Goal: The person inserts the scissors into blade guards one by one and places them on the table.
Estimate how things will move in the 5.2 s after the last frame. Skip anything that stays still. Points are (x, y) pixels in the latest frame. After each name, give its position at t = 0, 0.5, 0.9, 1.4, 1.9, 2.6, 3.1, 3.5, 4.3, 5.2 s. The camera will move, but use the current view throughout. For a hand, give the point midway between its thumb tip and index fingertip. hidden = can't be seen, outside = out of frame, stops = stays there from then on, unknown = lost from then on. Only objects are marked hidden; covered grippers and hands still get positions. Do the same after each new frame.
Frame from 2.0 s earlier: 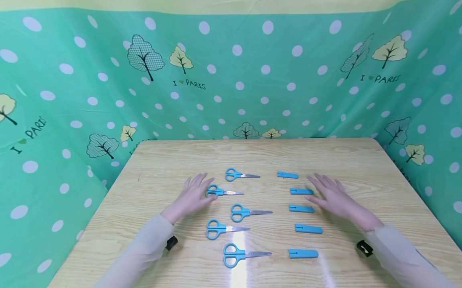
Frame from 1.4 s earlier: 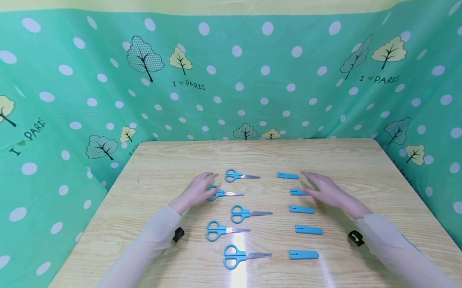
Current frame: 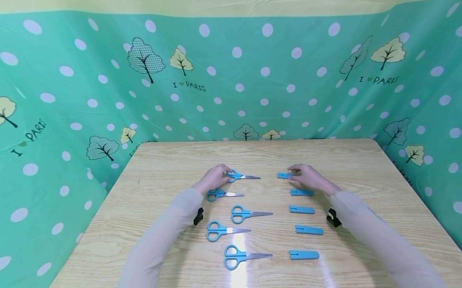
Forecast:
blue-handled scissors: (239, 177) (239, 177) (240, 177) (239, 176) (239, 176) (241, 175) (242, 176) (242, 180) (247, 193) (248, 197)
blue blade guard: (287, 176) (287, 176) (287, 176) (287, 176) (287, 176) (287, 175) (287, 177) (288, 181) (291, 194) (290, 198)
left hand: (229, 177) (231, 178) (231, 177) (231, 177) (231, 177) (233, 178) (232, 178) (233, 183) (236, 196) (237, 199)
right hand: (287, 174) (286, 174) (285, 175) (283, 177) (283, 177) (283, 177) (282, 179) (284, 182) (286, 198) (285, 203)

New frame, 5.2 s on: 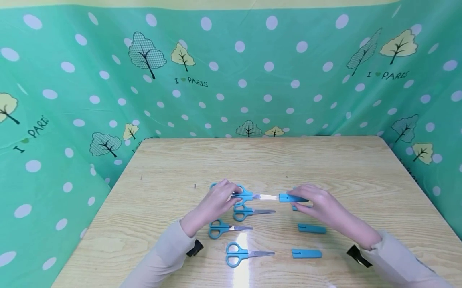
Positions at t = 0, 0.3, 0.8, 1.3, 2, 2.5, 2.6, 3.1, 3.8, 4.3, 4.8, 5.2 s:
blue-handled scissors: (250, 196) (250, 197) (248, 196) (251, 197) (255, 200) (255, 201) (255, 201) (254, 202) (256, 205) (256, 207) (250, 207) (235, 203)
blue blade guard: (293, 198) (291, 199) (295, 197) (290, 199) (284, 202) (282, 203) (282, 203) (278, 204) (276, 206) (273, 208) (270, 206) (255, 200)
left hand: (239, 198) (240, 199) (238, 198) (241, 199) (245, 202) (246, 203) (246, 203) (245, 204) (247, 207) (248, 210) (241, 210) (226, 208)
right hand: (288, 202) (287, 203) (291, 201) (285, 202) (279, 204) (278, 207) (278, 207) (276, 208) (272, 210) (270, 212) (272, 210) (282, 205)

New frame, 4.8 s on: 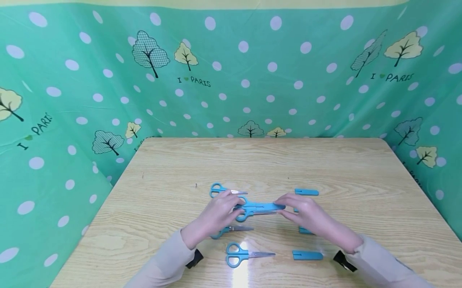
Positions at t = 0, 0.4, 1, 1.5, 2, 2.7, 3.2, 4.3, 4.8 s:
blue-handled scissors: (251, 207) (237, 203) (213, 199) (197, 198) (184, 198) (170, 198) (165, 201) stops
blue blade guard: (271, 207) (256, 201) (231, 193) (214, 190) (201, 189) (185, 189) (180, 191) (179, 194) (178, 194)
left hand: (242, 210) (228, 208) (203, 204) (188, 203) (176, 203) (162, 203) (157, 205) (155, 209) (155, 209)
right hand: (274, 211) (284, 207) (297, 205) (303, 206) (310, 210) (320, 210) stops

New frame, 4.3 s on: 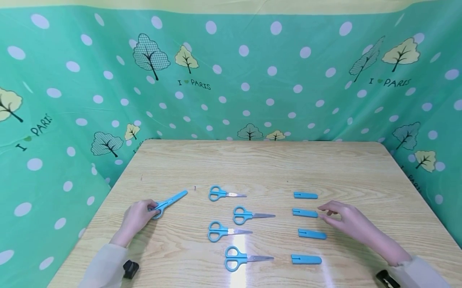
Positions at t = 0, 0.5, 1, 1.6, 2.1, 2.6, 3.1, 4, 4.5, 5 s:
left hand: (153, 212) (154, 211) (162, 205) (184, 198) (200, 194) (209, 193) (213, 195) (215, 195) stops
right hand: (319, 215) (319, 214) (317, 209) (311, 204) (307, 199) (304, 196) (301, 195) stops

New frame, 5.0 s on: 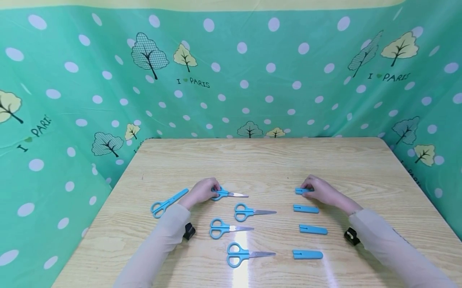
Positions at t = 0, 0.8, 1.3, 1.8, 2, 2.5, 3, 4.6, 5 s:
blue-handled scissors: (226, 194) (226, 193) (228, 193) (229, 196) (230, 197) (235, 201) (240, 204) hidden (242, 205)
blue blade guard: (305, 191) (307, 190) (306, 193) (303, 196) (300, 198) (294, 202) (290, 206) stops
left hand: (217, 194) (217, 195) (218, 196) (219, 199) (219, 200) (225, 204) (229, 206) unknown
right hand: (301, 193) (302, 193) (301, 195) (297, 199) (294, 201) (288, 206) (283, 210) (281, 211) (280, 212)

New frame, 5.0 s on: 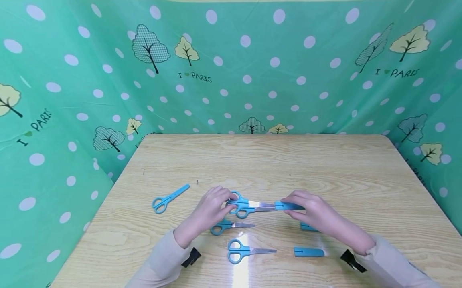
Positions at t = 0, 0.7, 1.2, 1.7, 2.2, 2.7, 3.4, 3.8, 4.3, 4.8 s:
blue-handled scissors: (244, 203) (248, 205) (251, 205) (252, 206) (254, 207) (255, 207) (257, 209) (255, 210) (245, 208) (229, 204)
blue blade guard: (289, 206) (285, 206) (282, 207) (280, 208) (279, 208) (278, 208) (275, 209) (275, 209) (265, 207) (248, 201)
left hand: (235, 206) (239, 206) (242, 207) (243, 208) (244, 209) (246, 210) (249, 213) (246, 213) (236, 211) (220, 209)
right hand: (282, 210) (277, 211) (274, 210) (272, 211) (271, 211) (271, 212) (267, 213) (268, 213) (277, 210) (286, 210)

